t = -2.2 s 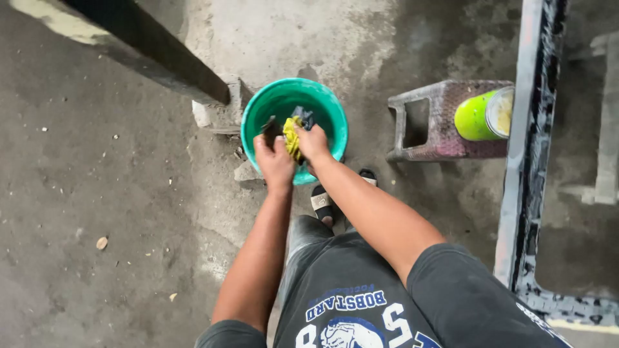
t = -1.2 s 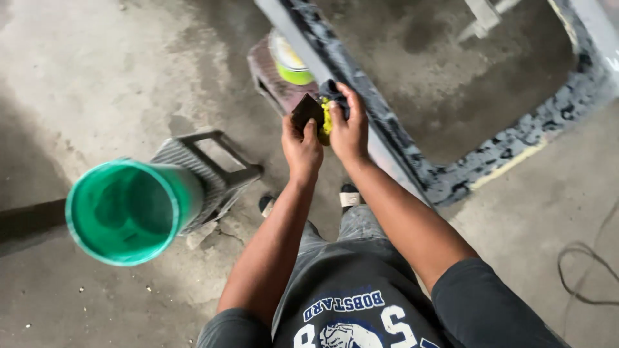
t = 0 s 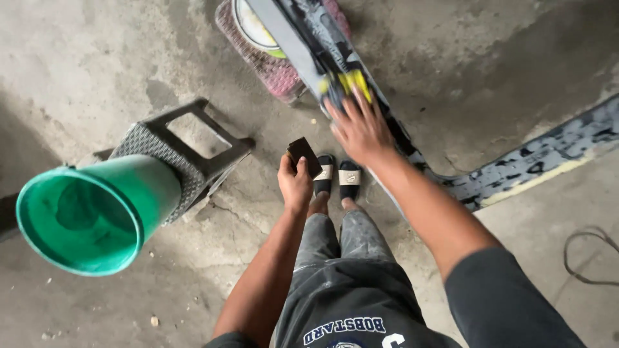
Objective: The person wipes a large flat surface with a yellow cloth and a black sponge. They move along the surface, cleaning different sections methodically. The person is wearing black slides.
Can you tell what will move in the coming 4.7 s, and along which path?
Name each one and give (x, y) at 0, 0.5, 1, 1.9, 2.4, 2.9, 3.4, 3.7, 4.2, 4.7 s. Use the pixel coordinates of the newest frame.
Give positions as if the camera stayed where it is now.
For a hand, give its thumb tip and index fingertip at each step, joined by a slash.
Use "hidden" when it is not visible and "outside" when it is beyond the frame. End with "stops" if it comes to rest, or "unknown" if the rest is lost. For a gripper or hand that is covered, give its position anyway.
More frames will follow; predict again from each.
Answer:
yellow and gray cloth: (344, 90) (391, 131) (398, 145) (386, 115) (361, 84) (366, 91) (368, 94) (369, 98) stops
black sanding sponge: (304, 157) (325, 89) (354, 158) (356, 130) (372, 162) (368, 149) (358, 134) (370, 154) (378, 164) (383, 168)
left hand: (302, 157)/(301, 154) (325, 104)/(328, 82) (379, 172)/(365, 150) (382, 140)/(356, 127) (393, 176)/(374, 159) (390, 159)/(370, 141) (385, 141)/(356, 127) (394, 159)/(368, 146) (404, 173)/(380, 160) (408, 175)/(382, 161)
right hand: (331, 128)/(325, 100) (374, 157)/(371, 134) (395, 177)/(385, 160) (387, 144)/(379, 124) (364, 110)/(355, 92) (366, 113)/(359, 90) (368, 115)/(361, 92) (374, 119)/(364, 100) (373, 122)/(365, 99) (373, 124)/(365, 100)

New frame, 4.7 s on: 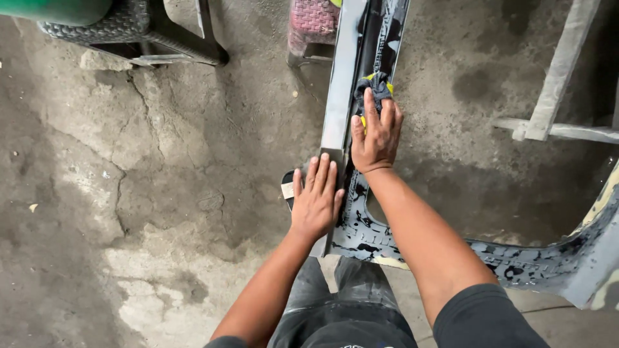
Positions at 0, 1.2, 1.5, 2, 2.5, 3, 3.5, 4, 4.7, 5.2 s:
black sanding sponge: (329, 164) (332, 148) (337, 115) (346, 84) (344, 91) (336, 123) (334, 151) (328, 175) (332, 160) (328, 168)
left hand: (343, 187)/(334, 158) (345, 174)/(341, 146) (350, 143)/(346, 111) (353, 118)/(344, 85) (353, 120)/(344, 89) (346, 147)/(340, 119) (343, 173)/(338, 146) (336, 196)/(331, 169) (340, 183)/(336, 155) (336, 191)/(333, 166)

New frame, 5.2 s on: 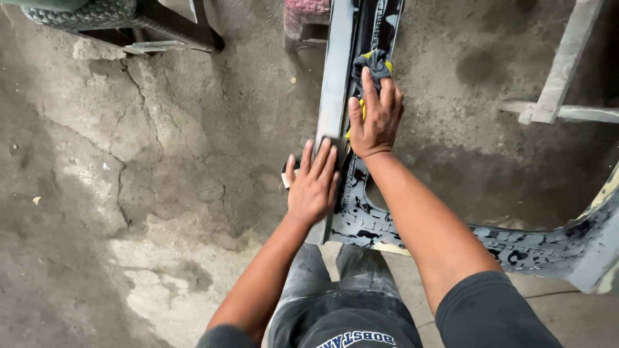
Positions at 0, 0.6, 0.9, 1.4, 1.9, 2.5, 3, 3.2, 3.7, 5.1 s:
yellow and gray cloth: (370, 75) (370, 76) (374, 72) (371, 78) (362, 117) (373, 226) (405, 222) (407, 223) (411, 227) (414, 223)
black sanding sponge: (326, 153) (328, 156) (335, 78) (329, 151) (314, 216) (317, 228) (331, 231) (351, 214) (350, 235) (350, 220)
left hand: (335, 176)/(331, 150) (338, 177)/(329, 149) (347, 107)/(338, 73) (340, 172)/(331, 144) (325, 237)/(316, 213) (327, 247)/(319, 223) (342, 249)/(330, 225) (379, 243)/(356, 211) (366, 256)/(351, 231) (359, 243)/(355, 221)
right hand: (351, 100)/(367, 71) (352, 99)/(367, 70) (353, 99)/(367, 70) (355, 98)/(368, 70) (342, 140)/(349, 113) (373, 242)/(367, 229) (407, 237)/(404, 226) (407, 240)/(403, 228) (412, 245)/(406, 232) (411, 243)/(408, 227)

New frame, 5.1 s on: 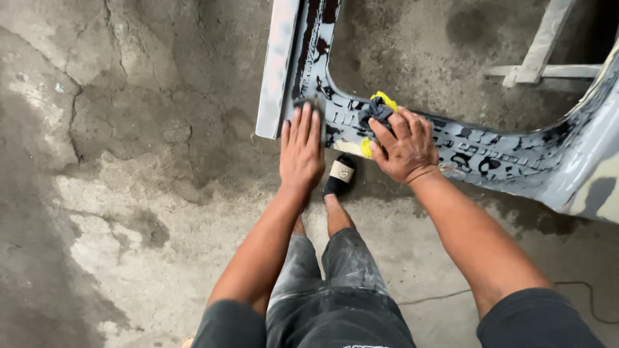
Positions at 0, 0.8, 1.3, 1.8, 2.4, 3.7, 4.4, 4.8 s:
yellow and gray cloth: (378, 118) (374, 118) (372, 120) (370, 120) stops
black sanding sponge: (309, 114) (305, 115) (308, 116) (309, 120) (304, 128) (295, 115) (297, 119) (291, 136)
left hand: (317, 146)/(313, 114) (314, 147)/(312, 114) (313, 146)/(314, 115) (316, 149)/(314, 118) (310, 155)/(311, 128) (302, 146)/(299, 116) (301, 147)/(298, 119) (293, 161)/(294, 134)

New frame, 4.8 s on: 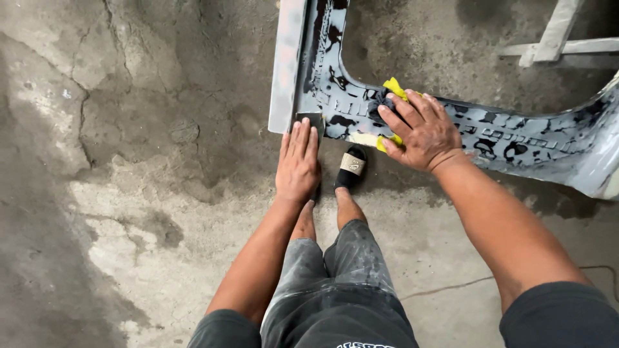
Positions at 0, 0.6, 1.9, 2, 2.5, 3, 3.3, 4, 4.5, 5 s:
black sanding sponge: (309, 128) (310, 107) (314, 77) (316, 62) (319, 46) (324, 21) (312, 83) outside outside outside
left hand: (311, 154)/(312, 126) (318, 141)/(308, 109) (312, 109)/(311, 76) (316, 101)/(314, 68) (317, 82)/(315, 49) (320, 64)/(320, 27) (314, 116)/(308, 81) (324, 39)/outside (326, 35)/outside (322, 35)/outside

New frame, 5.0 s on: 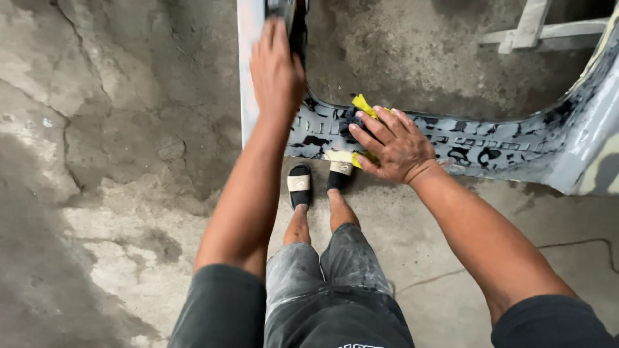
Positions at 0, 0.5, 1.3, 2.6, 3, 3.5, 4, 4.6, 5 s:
yellow and gray cloth: (360, 125) (361, 125) (362, 125) (363, 125) (388, 129) (401, 130) (404, 132) (395, 132) (401, 132)
black sanding sponge: (280, 16) (284, 13) (292, 101) (343, 152) (356, 150) (370, 150) (372, 152) (305, 142) (322, 138)
left hand: (289, 56)/(279, 20) (288, 54)/(281, 14) (291, 134)/(289, 99) (328, 178)/(329, 150) (348, 177)/(351, 155) (353, 179)/(360, 152) (356, 173)/(365, 151) (307, 165)/(306, 140) (316, 159)/(319, 135)
right hand: (360, 158)/(353, 127) (361, 159)/(355, 128) (362, 156)/(356, 125) (368, 151)/(356, 124) (397, 150)/(387, 126) (406, 153)/(399, 134) (402, 153)/(401, 129) stops

